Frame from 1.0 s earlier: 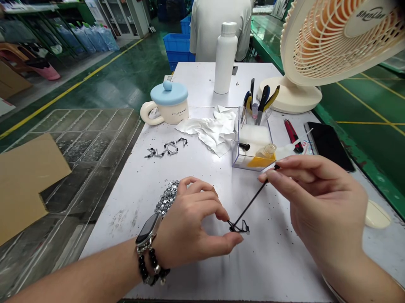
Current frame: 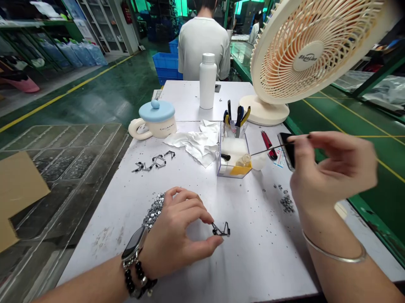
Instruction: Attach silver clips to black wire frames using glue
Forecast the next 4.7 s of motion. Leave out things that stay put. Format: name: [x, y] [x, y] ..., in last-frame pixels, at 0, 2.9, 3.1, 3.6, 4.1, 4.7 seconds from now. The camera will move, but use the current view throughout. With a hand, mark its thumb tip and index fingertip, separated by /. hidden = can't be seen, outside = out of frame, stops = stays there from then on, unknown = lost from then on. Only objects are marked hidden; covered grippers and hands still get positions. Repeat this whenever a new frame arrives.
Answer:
black wire frame: [221, 231] hidden hidden hidden [204, 210] [206, 213]
thin black applicator stick: [278, 146] [251, 155] stops

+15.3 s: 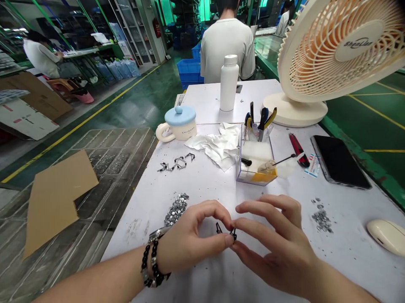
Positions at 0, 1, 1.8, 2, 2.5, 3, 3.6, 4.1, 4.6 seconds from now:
black wire frame: [227, 232] [230, 231] [223, 243] [222, 248] [219, 248] [222, 246] [223, 248] [223, 253] [222, 251]
thin black applicator stick: [282, 161] [282, 161] [274, 163] [274, 163] [275, 162] [295, 199] [270, 208] [286, 179] [298, 158]
left hand: [233, 239]/[230, 233] [231, 233]/[229, 230] [225, 245]/[221, 236] [225, 248]/[220, 238] [221, 251]/[219, 237] [223, 247]/[220, 237] [224, 248]/[223, 238] [224, 252]/[220, 241] [223, 253]/[219, 242]
right hand: [238, 234]/[237, 226] [272, 206]/[282, 187] [284, 162]/[282, 157] [284, 163]/[280, 158] [284, 163]/[282, 156] [323, 185]/[349, 162] [296, 193]/[315, 175] unknown

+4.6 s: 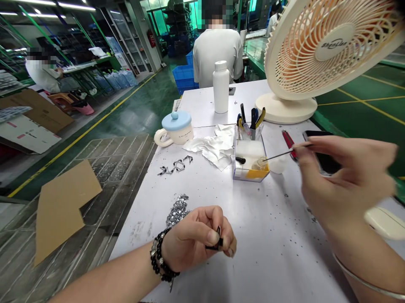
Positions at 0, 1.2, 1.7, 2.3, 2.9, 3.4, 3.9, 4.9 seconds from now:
black wire frame: [216, 242] [225, 233] [224, 233] [224, 224] [227, 218] [225, 214] [230, 218] [216, 196]
thin black applicator stick: [285, 153] [268, 154] stops
left hand: [217, 242]/[214, 234] [228, 241]/[226, 228] [229, 239]/[224, 230] [227, 235]/[229, 217] [224, 225]/[221, 211] [223, 217]/[217, 209] [224, 220]/[227, 212] [196, 162]/[192, 160]
right hand: [288, 153]/[296, 141] [238, 232]/[235, 230] [235, 232]/[233, 228] [237, 223]/[234, 216] [235, 218]/[237, 207] [241, 211]/[237, 212] [243, 228]/[232, 209] [246, 219]/[240, 213]

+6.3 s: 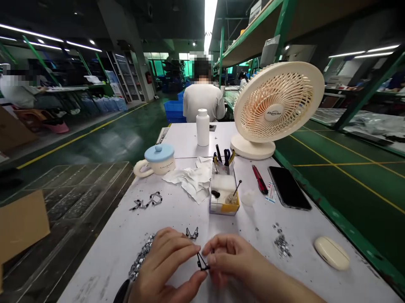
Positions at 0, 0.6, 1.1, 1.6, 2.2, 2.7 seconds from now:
black wire frame: [203, 263] [206, 277] [212, 286] stops
translucent white glue bottle: [248, 199] [288, 187] [265, 251] [262, 257] [261, 259] [277, 245]
left hand: [198, 263]/[200, 253] [204, 279]/[205, 265] [215, 292]/[213, 276] outside/[216, 280] [217, 302]/[216, 279] [218, 299]/[217, 280]
right hand: [210, 266]/[210, 256] [273, 187]/[281, 189] [254, 243]/[260, 254] [241, 251]/[247, 254] [240, 255]/[245, 250] [263, 240]/[269, 248]

